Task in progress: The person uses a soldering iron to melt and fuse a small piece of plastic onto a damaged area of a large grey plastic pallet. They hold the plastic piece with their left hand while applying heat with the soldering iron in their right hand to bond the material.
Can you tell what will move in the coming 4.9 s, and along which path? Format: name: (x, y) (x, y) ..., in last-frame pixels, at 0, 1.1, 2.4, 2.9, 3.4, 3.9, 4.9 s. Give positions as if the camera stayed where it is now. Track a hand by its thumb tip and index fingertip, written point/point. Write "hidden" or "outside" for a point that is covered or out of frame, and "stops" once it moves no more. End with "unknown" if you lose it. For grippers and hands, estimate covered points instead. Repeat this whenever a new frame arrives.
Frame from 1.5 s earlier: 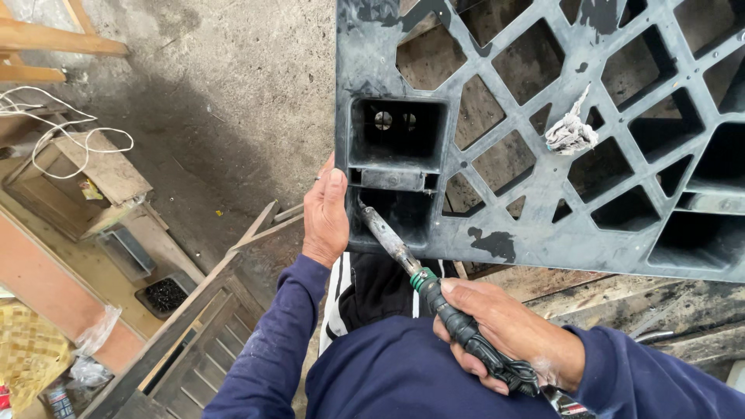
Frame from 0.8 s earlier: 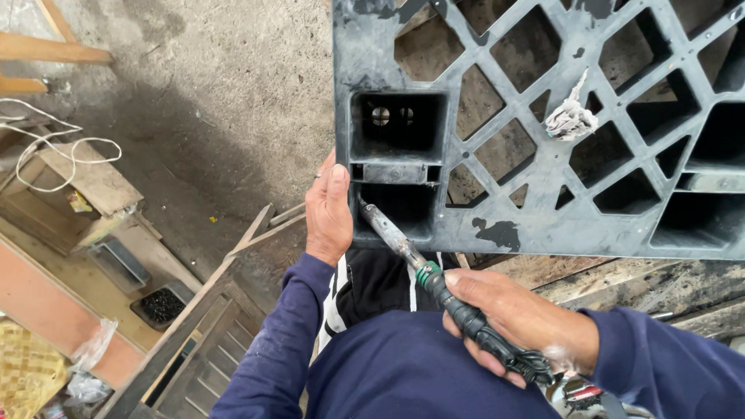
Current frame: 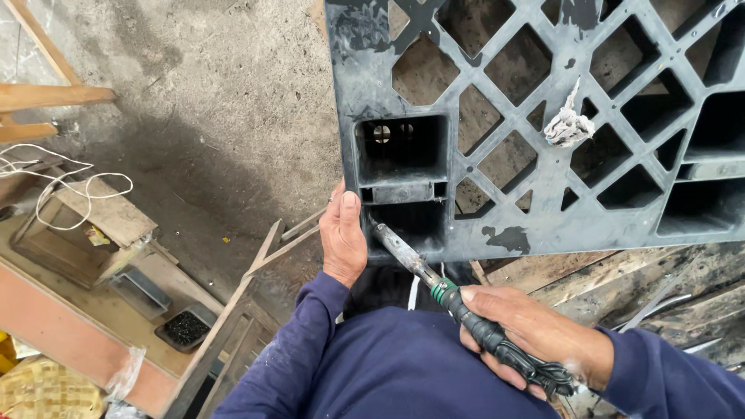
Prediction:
soldering iron with green and black handle: (446, 293) (447, 280) (447, 274) (448, 274) (458, 290) (443, 315) (437, 290)
right hand: (468, 287)/(474, 338) (468, 277)/(471, 314) (470, 265)/(477, 313) (473, 265)/(478, 313) (484, 276)/(503, 332) (462, 320)/(445, 339) (463, 288)/(478, 335)

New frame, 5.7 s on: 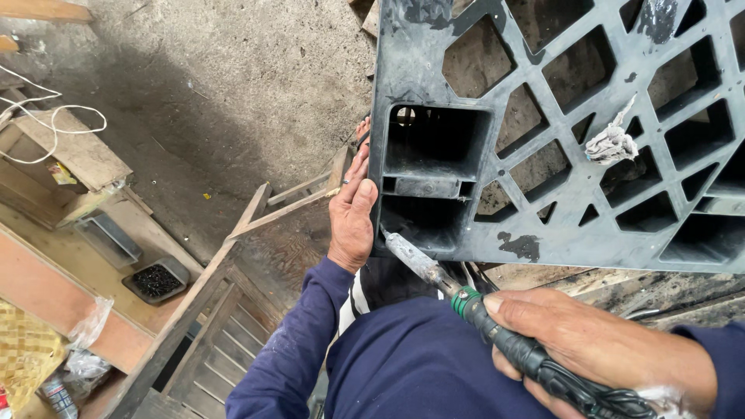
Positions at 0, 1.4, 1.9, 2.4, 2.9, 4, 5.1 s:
soldering iron with green and black handle: (468, 303) (510, 317) (527, 286) (509, 273) (507, 251) (503, 241) (498, 235)
right hand: (485, 298)/(506, 351) (540, 325)/(527, 347) (546, 319)/(529, 267) (535, 284)/(521, 255) (520, 260)/(519, 243) (518, 246)/(520, 227) (521, 229)/(531, 243)

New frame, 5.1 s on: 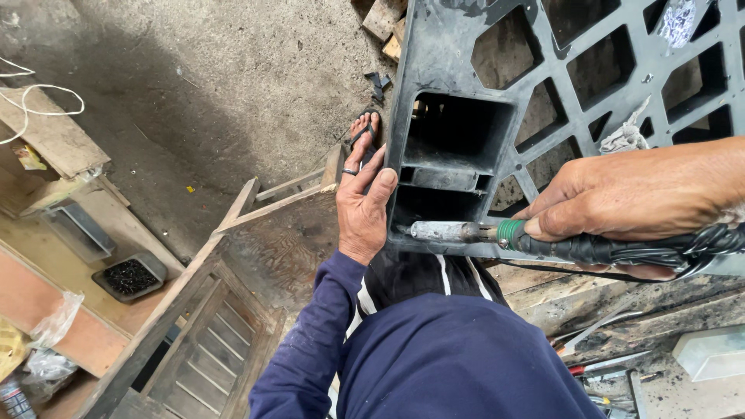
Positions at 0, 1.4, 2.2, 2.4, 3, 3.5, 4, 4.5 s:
soldering iron with green and black handle: (511, 235) (525, 238) (505, 224) (504, 220) (504, 218) (498, 229) (484, 241) (480, 252)
left hand: (392, 171)/(388, 145) (385, 205)/(385, 186) (412, 251)/(385, 200) (414, 250)/(385, 199) (413, 247)/(384, 197) (413, 246)/(383, 194) stops
right hand: (536, 229)/(540, 244) (601, 263)/(542, 218) (565, 222)/(499, 197) (567, 221)/(501, 197) (563, 217)/(505, 191) (541, 229)/(500, 201) (526, 245)/(520, 213) (523, 261)/(522, 225)

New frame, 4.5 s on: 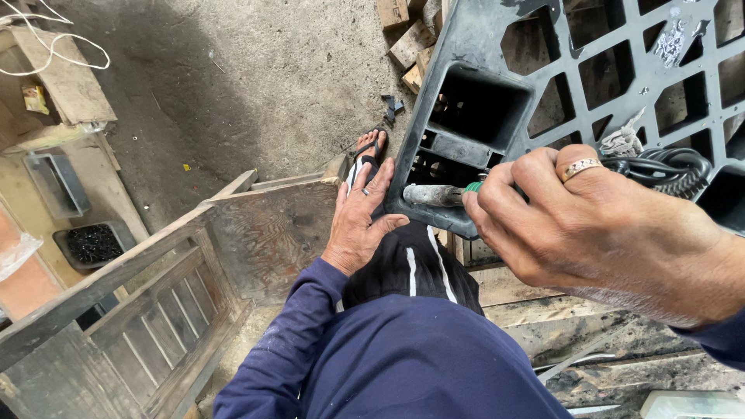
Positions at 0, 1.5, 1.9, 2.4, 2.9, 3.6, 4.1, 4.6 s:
soldering iron with green and black handle: (476, 193) (482, 188) (495, 180) (508, 172) (494, 180) (492, 188) (472, 191) (494, 188)
right hand: (516, 203)/(519, 166) (525, 183)/(500, 157) (556, 190)/(505, 154) (574, 185)/(523, 147) (537, 185)/(513, 147) (535, 200)/(509, 158) (502, 205)/(522, 172) (547, 188)/(518, 156)

